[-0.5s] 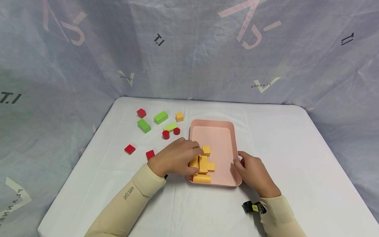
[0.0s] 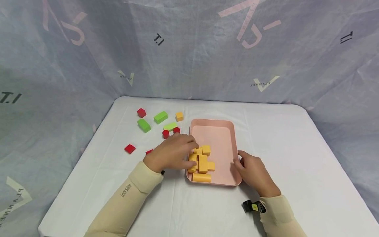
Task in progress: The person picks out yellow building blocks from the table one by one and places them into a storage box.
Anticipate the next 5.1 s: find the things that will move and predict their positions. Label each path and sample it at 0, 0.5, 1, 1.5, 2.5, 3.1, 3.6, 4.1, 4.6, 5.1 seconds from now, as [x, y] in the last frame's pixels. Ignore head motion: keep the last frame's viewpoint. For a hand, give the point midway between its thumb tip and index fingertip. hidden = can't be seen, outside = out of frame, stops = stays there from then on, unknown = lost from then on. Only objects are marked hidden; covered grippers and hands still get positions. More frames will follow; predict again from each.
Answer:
left hand: [196, 157] [188, 148] [185, 143] [184, 139] [183, 130] [183, 127] [182, 125] [183, 123] [184, 118] [185, 120]

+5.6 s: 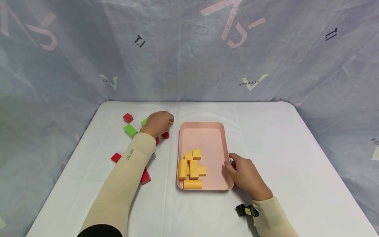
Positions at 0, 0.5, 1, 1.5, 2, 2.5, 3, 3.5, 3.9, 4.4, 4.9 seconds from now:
small yellow cube block: hidden hidden hidden hidden hidden [172, 123] [177, 125] [181, 126] [185, 129] [188, 132] [193, 136]
left hand: [172, 123] [171, 124] [171, 124] [170, 124] [170, 123] [172, 121] [177, 122] [183, 126] [186, 130] [190, 133] [195, 138]

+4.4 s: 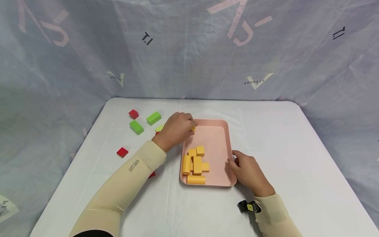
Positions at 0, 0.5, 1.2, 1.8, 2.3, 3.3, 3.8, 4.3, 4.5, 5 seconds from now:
small yellow cube block: [193, 129] [197, 133] [202, 136] [207, 139] [208, 143] [209, 149] stops
left hand: [195, 130] [200, 135] [202, 138] [204, 142] [207, 144] [207, 151] stops

